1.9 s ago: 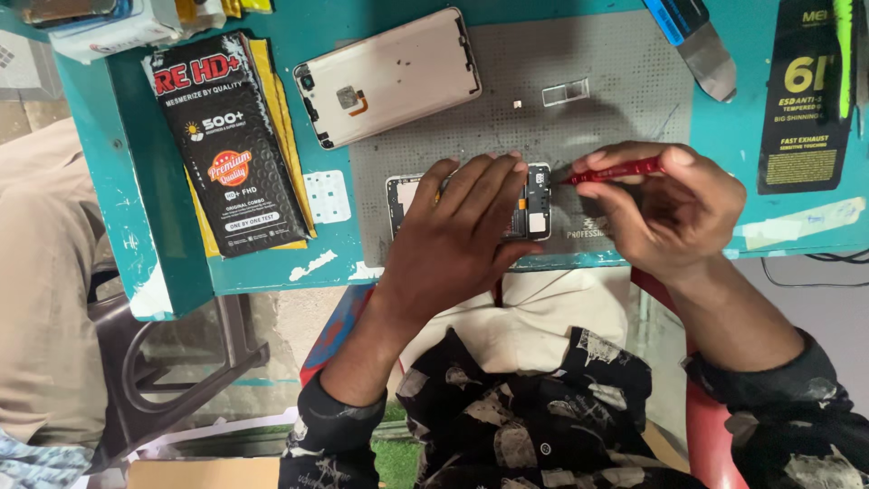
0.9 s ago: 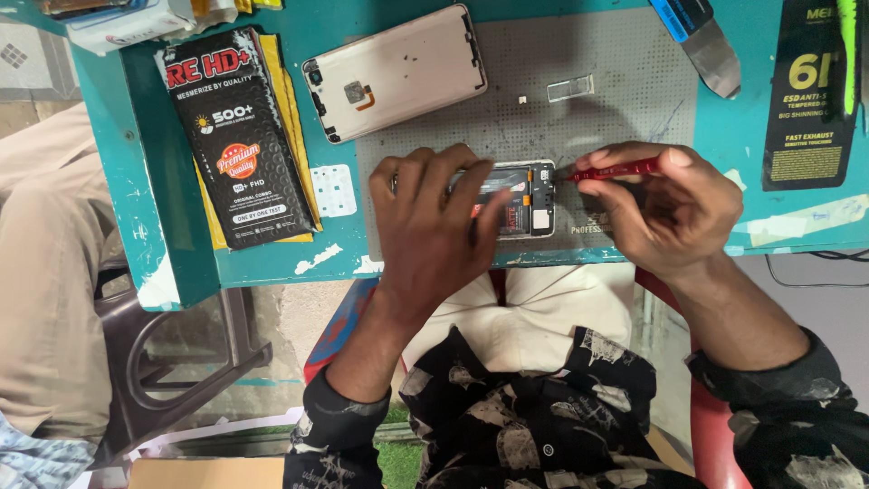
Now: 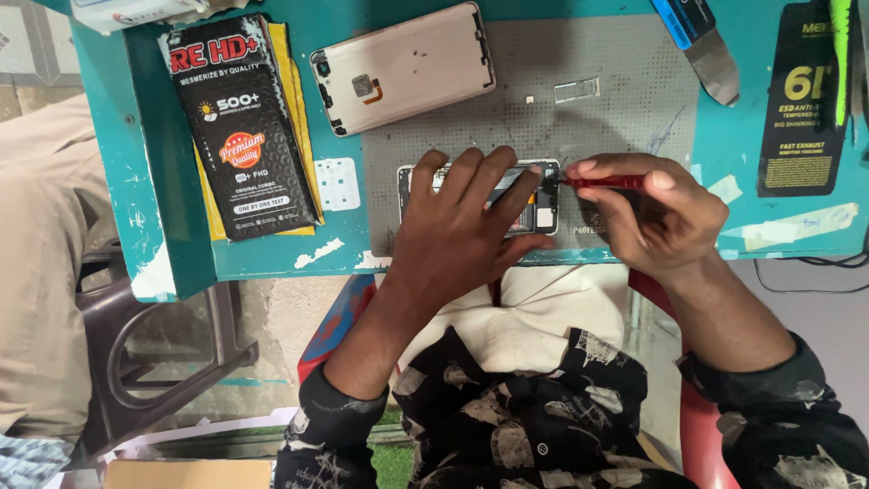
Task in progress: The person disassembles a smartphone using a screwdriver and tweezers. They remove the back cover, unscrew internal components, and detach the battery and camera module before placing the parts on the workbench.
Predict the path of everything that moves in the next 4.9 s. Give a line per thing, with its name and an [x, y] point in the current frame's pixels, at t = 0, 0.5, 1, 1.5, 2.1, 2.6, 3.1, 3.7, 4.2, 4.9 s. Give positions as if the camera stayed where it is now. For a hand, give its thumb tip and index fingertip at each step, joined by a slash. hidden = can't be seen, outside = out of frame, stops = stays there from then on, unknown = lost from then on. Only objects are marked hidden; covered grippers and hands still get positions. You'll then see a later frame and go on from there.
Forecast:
red precision screwdriver: [614, 182] [613, 182] [604, 193] [589, 175] [590, 170] [588, 170] [590, 168] [596, 166] [586, 180] [584, 177]
left hand: [552, 246]/[531, 169] [542, 244]/[525, 163] [542, 244]/[525, 157] stops
right hand: [592, 190]/[650, 163] [596, 184]/[661, 164] [584, 192]/[630, 180] [576, 184]/[621, 158] [564, 186]/[612, 156] [552, 193]/[612, 165] [555, 182]/[620, 153] [563, 184]/[625, 155] [555, 182]/[615, 173] [554, 191]/[605, 173]

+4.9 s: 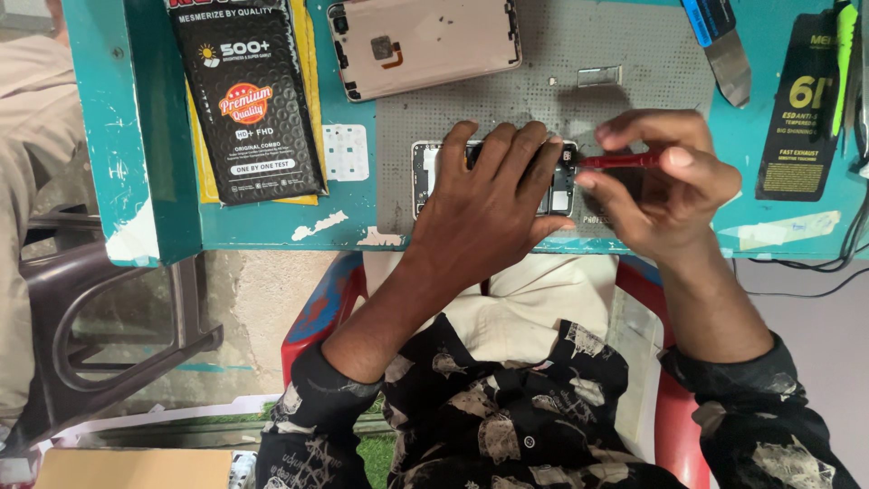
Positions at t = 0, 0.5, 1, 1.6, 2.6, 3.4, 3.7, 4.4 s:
red precision screwdriver: [622, 160] [694, 122] [672, 93] [676, 102] stops
black plastic speaker module: [562, 181] [562, 181] [569, 174] [573, 181] [568, 180] [571, 174] [571, 176] [633, 153]
left hand: [568, 231]/[548, 139] [567, 230]/[547, 140] [562, 226]/[558, 131] [568, 228]/[569, 139] [567, 224]/[567, 136] [570, 220]/[567, 132] [570, 224]/[571, 134] [572, 223]/[556, 130]
right hand: [584, 176]/[657, 151] [636, 140]/[762, 95] [653, 128]/[656, 98] [593, 184]/[606, 161] [577, 188]/[591, 160] [579, 199]/[590, 175] [578, 195]/[598, 160] [645, 157]/[646, 137]

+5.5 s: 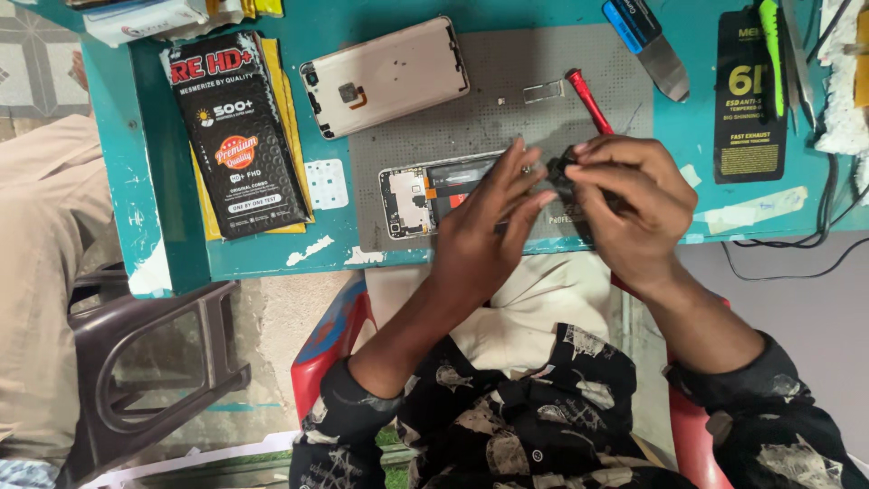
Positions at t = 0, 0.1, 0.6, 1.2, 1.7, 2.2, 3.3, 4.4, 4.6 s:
black plastic speaker module: [566, 175] [563, 177] [567, 171] [582, 160] [599, 148] [585, 141] [559, 169] hidden hidden
left hand: [543, 200]/[519, 137] [541, 207]/[527, 150] [537, 199]/[531, 152] [401, 88]/[403, 48] [489, 227]/[472, 155] [499, 231]/[479, 159] [505, 229]/[476, 162] [503, 216]/[479, 166] [503, 215]/[482, 169]
right hand: [574, 175]/[577, 168] [572, 175]/[577, 171] [577, 171]/[589, 171] [587, 164]/[600, 157] [595, 156]/[618, 137] [583, 160]/[613, 110] [563, 174]/[569, 164] [537, 161]/[537, 144] [531, 172]/[530, 150]

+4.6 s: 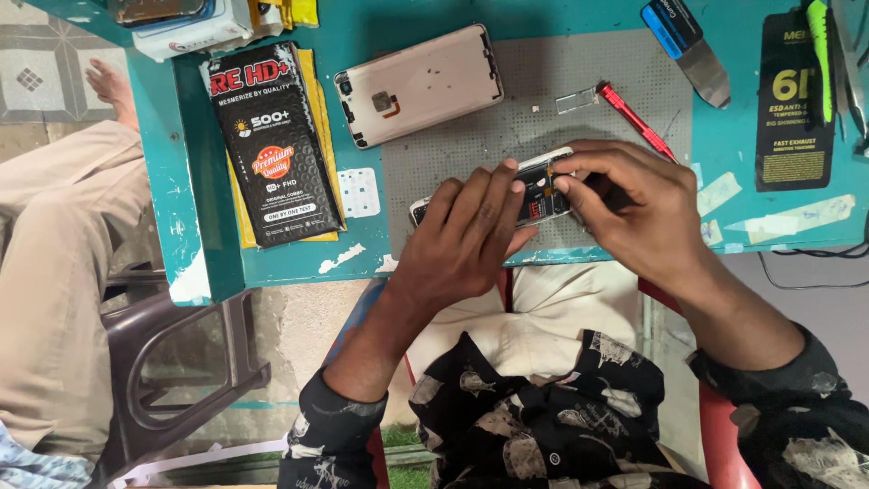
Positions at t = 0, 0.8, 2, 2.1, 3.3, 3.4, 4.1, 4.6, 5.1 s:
red precision screwdriver: [638, 124] [638, 124] [638, 124] [638, 124] [638, 124] [638, 124] [638, 124] [659, 124] [674, 112]
black plastic speaker module: hidden hidden hidden hidden [605, 150] [605, 149] [627, 151] [622, 158] [622, 158]
left hand: [530, 228]/[511, 183] [530, 221]/[511, 180] [534, 224]/[512, 179] [535, 227]/[511, 180] [533, 230]/[499, 172] [534, 231]/[499, 171] [532, 221]/[494, 165] [531, 217]/[492, 166] [527, 222]/[489, 171]
right hand: [561, 185]/[560, 163] [561, 174]/[564, 158] [564, 163]/[568, 150] [568, 166]/[567, 157] [626, 166]/[626, 158] [625, 167]/[627, 154] [638, 167]/[658, 149] [649, 139]/[668, 114] [675, 131]/[683, 122]

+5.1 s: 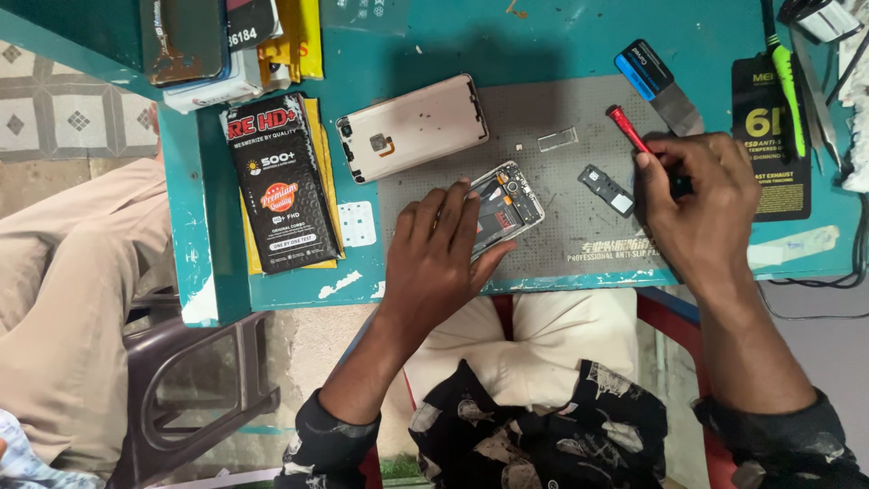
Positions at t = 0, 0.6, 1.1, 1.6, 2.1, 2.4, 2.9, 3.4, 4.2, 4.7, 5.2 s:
left hand: [509, 246]/[471, 199] [445, 213]/[446, 179] [402, 196]/[409, 172] [414, 199]/[423, 180] [428, 201]/[433, 184] [433, 201]/[437, 184] [436, 198]/[439, 182] [439, 198]/[441, 181] [494, 242]/[481, 196] [493, 237]/[486, 205] [492, 234]/[488, 208]
right hand: [648, 160]/[653, 152] [645, 160]/[652, 156] [647, 168]/[650, 156] [639, 173]/[646, 161] [639, 176]/[651, 158] [638, 175]/[651, 158] [639, 172]/[649, 159] [633, 163]/[647, 149] [629, 159]/[645, 137] [641, 141]/[635, 118] [675, 173]/[689, 130]

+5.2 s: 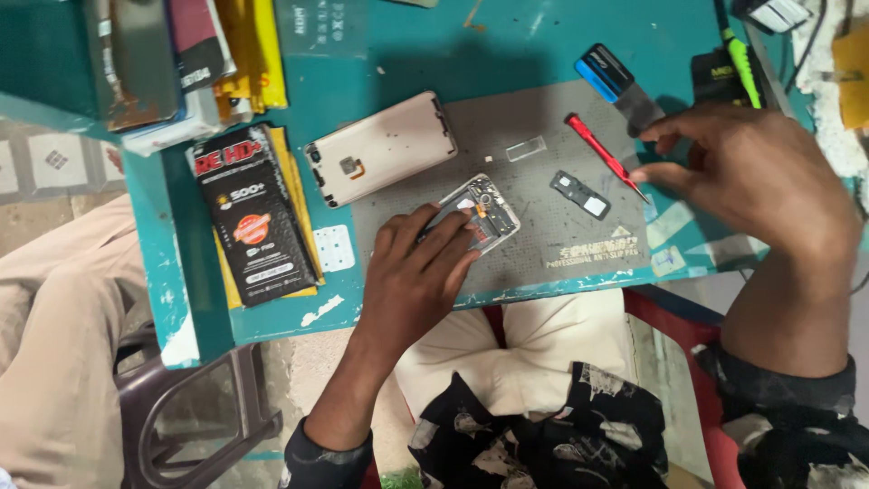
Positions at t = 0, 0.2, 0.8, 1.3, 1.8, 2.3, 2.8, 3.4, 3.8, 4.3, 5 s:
metal tweezers: [769, 75] [769, 75] [769, 75] [769, 75] [800, 86] [740, 102] [653, 124] [492, 95] [494, 108] [507, 115] [500, 124]
right hand: [649, 180]/[659, 135] [720, 143]/[730, 119] [760, 159]/[763, 139] [696, 197]/[708, 169] [806, 114]/[818, 107] [737, 106]/[744, 90] [650, 147]/[650, 124] [507, 124]/[508, 88] [505, 143]/[517, 108] [507, 155]/[529, 113] [498, 167]/[520, 120]

